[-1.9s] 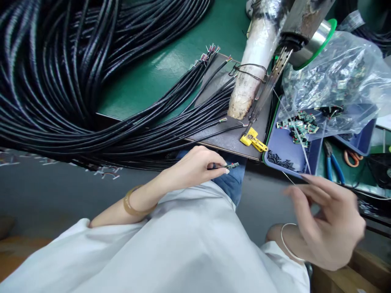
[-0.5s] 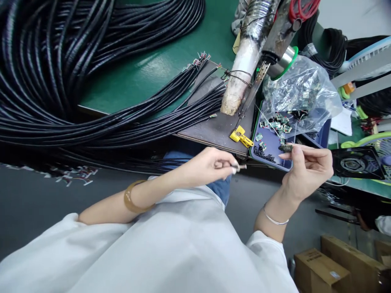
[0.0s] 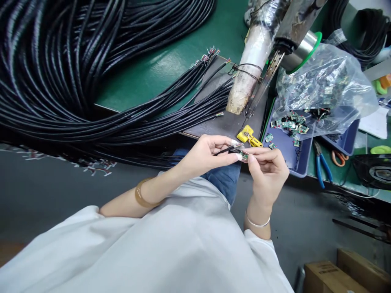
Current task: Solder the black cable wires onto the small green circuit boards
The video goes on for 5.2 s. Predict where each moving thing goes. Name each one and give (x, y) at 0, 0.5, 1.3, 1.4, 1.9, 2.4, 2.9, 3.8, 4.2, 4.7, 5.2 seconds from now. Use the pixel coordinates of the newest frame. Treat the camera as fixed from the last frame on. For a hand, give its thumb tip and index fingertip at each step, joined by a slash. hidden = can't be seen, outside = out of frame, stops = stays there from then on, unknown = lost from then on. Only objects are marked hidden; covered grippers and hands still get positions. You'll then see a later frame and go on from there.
black cable: (222, 151) (221, 148) (218, 154) (220, 150) (219, 148) (219, 145) (219, 144) (219, 142) (221, 136) (223, 135) (221, 137)
small green circuit board: (244, 155) (253, 145) (243, 145) (250, 144) (244, 146) (245, 143) (244, 142) (246, 137) (243, 131) (248, 128) (243, 131)
left hand: (241, 159)/(242, 151) (239, 151)/(236, 153) (239, 157)/(233, 159) (238, 155)/(232, 157) (235, 151)/(232, 152) (237, 148)/(234, 149) (238, 148)/(233, 146) (235, 145)/(230, 147) (240, 135)/(237, 140) (240, 132)/(240, 137) (238, 136)/(240, 140)
right hand: (248, 156)/(254, 162) (254, 154)/(256, 155) (252, 150)/(256, 153) (255, 150)/(259, 154) (253, 152)/(257, 156) (250, 152)/(255, 154) (249, 150)/(253, 153) (248, 149)/(250, 150) (243, 143)/(244, 144) (243, 141)/(244, 139) (242, 141)/(244, 141)

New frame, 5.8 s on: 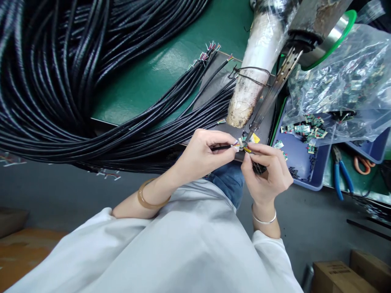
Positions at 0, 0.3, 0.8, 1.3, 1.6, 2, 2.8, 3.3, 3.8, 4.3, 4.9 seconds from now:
black cable: (221, 147) (221, 147) (222, 148) (222, 161) (219, 162) (220, 165) (221, 162) (218, 164) (220, 167) (219, 164) (220, 157)
small green circuit board: (245, 140) (245, 140) (246, 143) (251, 163) (253, 160) (246, 164) (250, 159) (249, 160) (251, 160) (249, 165) (247, 157)
left hand: (238, 151)/(243, 153) (237, 149)/(244, 151) (235, 152)/(243, 155) (237, 166)/(240, 165) (239, 167)/(238, 164) (241, 170)/(239, 169) (240, 162)/(236, 164) (240, 167)/(239, 167) (242, 170)/(239, 170) (242, 169)/(239, 168) (240, 156)/(236, 159)
right hand: (246, 155)/(248, 159) (248, 154)/(249, 157) (248, 155)/(249, 160) (255, 164)/(262, 169) (266, 166)/(267, 164) (251, 171)/(247, 159) (248, 172)/(249, 157) (253, 171)/(249, 158) (245, 170)/(244, 170) (270, 171)/(274, 168) (248, 164)/(250, 164)

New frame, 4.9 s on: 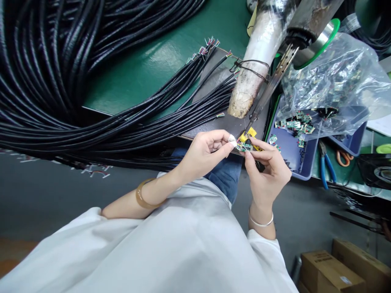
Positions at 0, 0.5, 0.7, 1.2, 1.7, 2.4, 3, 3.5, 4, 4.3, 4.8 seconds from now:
black cable: (220, 147) (221, 144) (221, 144) (222, 141) (223, 137) (221, 138) (222, 139) (223, 139) (222, 140) (224, 137) (225, 134)
small green circuit board: (246, 147) (248, 142) (247, 142) (247, 140) (248, 137) (246, 136) (246, 139) (249, 136) stops
left hand: (239, 147)/(235, 150) (240, 146)/(238, 148) (238, 149)/(237, 149) (241, 142)/(238, 144) (241, 135)/(238, 139) (239, 136)/(237, 140) (240, 139)/(235, 147) (242, 135)/(238, 142) (240, 139)/(237, 145) (241, 141)/(236, 143) (242, 141)/(236, 140)
right hand: (246, 155)/(248, 155) (247, 151)/(250, 153) (248, 150)/(251, 152) (246, 149)/(249, 151) (246, 147)/(249, 150) (244, 148)/(246, 151) (246, 148)/(249, 150) (247, 145)/(249, 147) (246, 148)/(249, 151) (246, 144)/(249, 149) (246, 142)/(249, 147)

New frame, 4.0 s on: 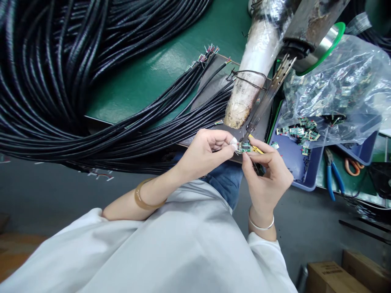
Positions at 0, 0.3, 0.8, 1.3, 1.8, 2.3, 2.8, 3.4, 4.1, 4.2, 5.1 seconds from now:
black cable: (219, 149) (221, 146) (222, 143) (222, 142) (216, 152) (214, 164) (217, 165) (213, 162) (213, 154) stops
small green circuit board: (246, 147) (246, 146) (247, 145) (247, 145) (241, 156) (240, 162) (242, 164) (241, 160) (246, 149) (246, 148) (238, 153)
left hand: (238, 149)/(235, 155) (239, 150)/(234, 152) (239, 151)/(234, 150) (241, 152)/(236, 149) (236, 156)/(233, 153) (235, 168)/(234, 163) (235, 168)/(235, 167) (234, 162)/(234, 158) (235, 152)/(234, 147) (235, 150)/(235, 146) (235, 151)/(230, 152)
right hand: (244, 157)/(246, 161) (244, 154)/(247, 159) (244, 151)/(246, 157) (245, 153)/(247, 161) (243, 162)/(247, 167) (242, 176)/(239, 165) (243, 174)/(241, 161) (275, 178)/(292, 171) (244, 158)/(247, 160) (244, 156)/(246, 157) (242, 160)/(242, 162)

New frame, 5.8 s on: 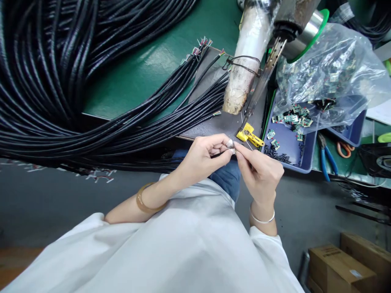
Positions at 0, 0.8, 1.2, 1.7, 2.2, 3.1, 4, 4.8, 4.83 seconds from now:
black cable: (218, 153) (215, 147) (215, 144) (220, 139) (219, 140) (217, 155) (218, 149) (220, 137) (220, 137)
small green circuit board: (236, 147) (240, 146) (240, 141) (243, 135) (245, 134) (239, 157) (242, 149) (244, 134) (244, 134)
thin solder wire: hidden hidden (238, 128) hidden hidden (247, 146) (265, 158) hidden hidden
left hand: (234, 152)/(230, 154) (236, 149)/(231, 147) (234, 140)/(235, 139) (236, 133)/(238, 136) (236, 134)/(241, 134) (234, 157)/(228, 164) (236, 149)/(232, 149) (236, 135)/(239, 137) (236, 136)/(239, 137)
right hand: (238, 156)/(233, 145) (272, 156)/(285, 148) (243, 148)/(246, 149) (244, 145)/(247, 144) (245, 144)/(247, 147) (243, 162)/(240, 149) (283, 168)/(301, 161) (245, 140)/(246, 141) (245, 139)/(246, 141)

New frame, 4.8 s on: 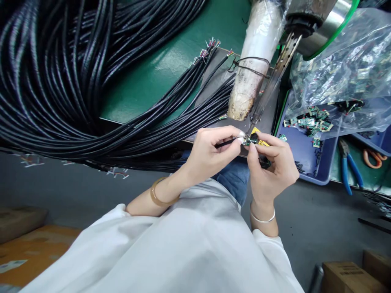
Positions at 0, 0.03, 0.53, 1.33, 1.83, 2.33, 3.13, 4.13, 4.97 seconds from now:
black cable: (224, 143) (224, 143) (222, 146) (217, 200) (218, 156) (223, 161) (217, 156) (226, 140) (225, 145)
small green circuit board: (250, 141) (250, 140) (247, 145) (235, 230) (245, 159) (246, 155) (245, 154) (252, 137) (249, 142)
thin solder wire: hidden hidden hidden (290, 132) (283, 140) (270, 138) (247, 133) stops
left hand: (241, 142)/(245, 143) (241, 142)/(245, 143) (243, 146)/(242, 149) (222, 215)/(227, 220) (237, 159)/(232, 164) (236, 159)/(237, 164) (237, 156)/(232, 161) (242, 142)/(240, 145) (241, 148)/(237, 149)
right hand: (251, 146)/(252, 148) (250, 146)/(252, 148) (246, 154)/(247, 158) (290, 160)/(293, 161) (301, 161)/(307, 161) (250, 157)/(246, 160) (249, 162)/(248, 167) (251, 148)/(251, 152) (249, 154)/(249, 160)

